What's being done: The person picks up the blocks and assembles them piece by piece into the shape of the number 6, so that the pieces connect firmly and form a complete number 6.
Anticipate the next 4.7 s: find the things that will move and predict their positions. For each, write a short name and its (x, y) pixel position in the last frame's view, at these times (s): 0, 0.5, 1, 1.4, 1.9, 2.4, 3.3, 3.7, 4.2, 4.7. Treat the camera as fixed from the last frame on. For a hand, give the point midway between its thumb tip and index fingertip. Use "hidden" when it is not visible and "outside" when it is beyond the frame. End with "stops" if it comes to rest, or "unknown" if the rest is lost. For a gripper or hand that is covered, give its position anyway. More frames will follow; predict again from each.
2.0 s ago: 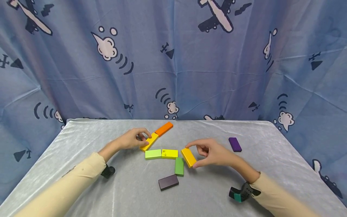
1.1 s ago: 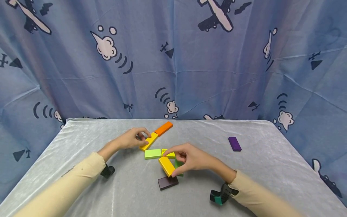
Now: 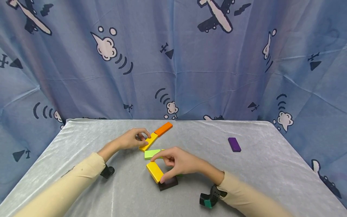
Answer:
golden yellow block: (155, 172) (150, 177) stops
right hand: (161, 170) (156, 176) (154, 178) (153, 179) (154, 180) (153, 180) (153, 177) (153, 177) (164, 166) (190, 156)

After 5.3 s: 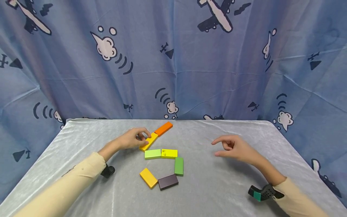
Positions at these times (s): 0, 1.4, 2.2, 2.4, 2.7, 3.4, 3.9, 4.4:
purple block: (234, 144) (234, 144) (226, 142) (219, 140) (208, 142) (185, 148) (171, 150) (157, 155)
right hand: (220, 149) (241, 143) (233, 141) (226, 140) (215, 142) (193, 148) (177, 150) (163, 155)

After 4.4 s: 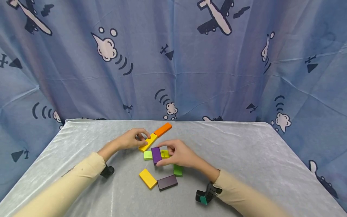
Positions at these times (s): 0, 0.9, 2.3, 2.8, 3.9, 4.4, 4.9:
purple block: (157, 156) (142, 161) stops
right hand: (162, 156) (147, 161) (143, 161) (144, 160) (145, 159) stops

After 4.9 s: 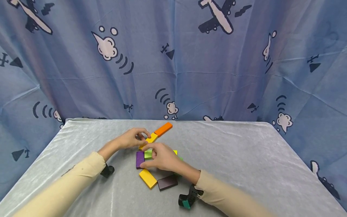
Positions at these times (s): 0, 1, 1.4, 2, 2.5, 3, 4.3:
right hand: (147, 159) (153, 179) (152, 178) (164, 179) (171, 184) (170, 183) (187, 168)

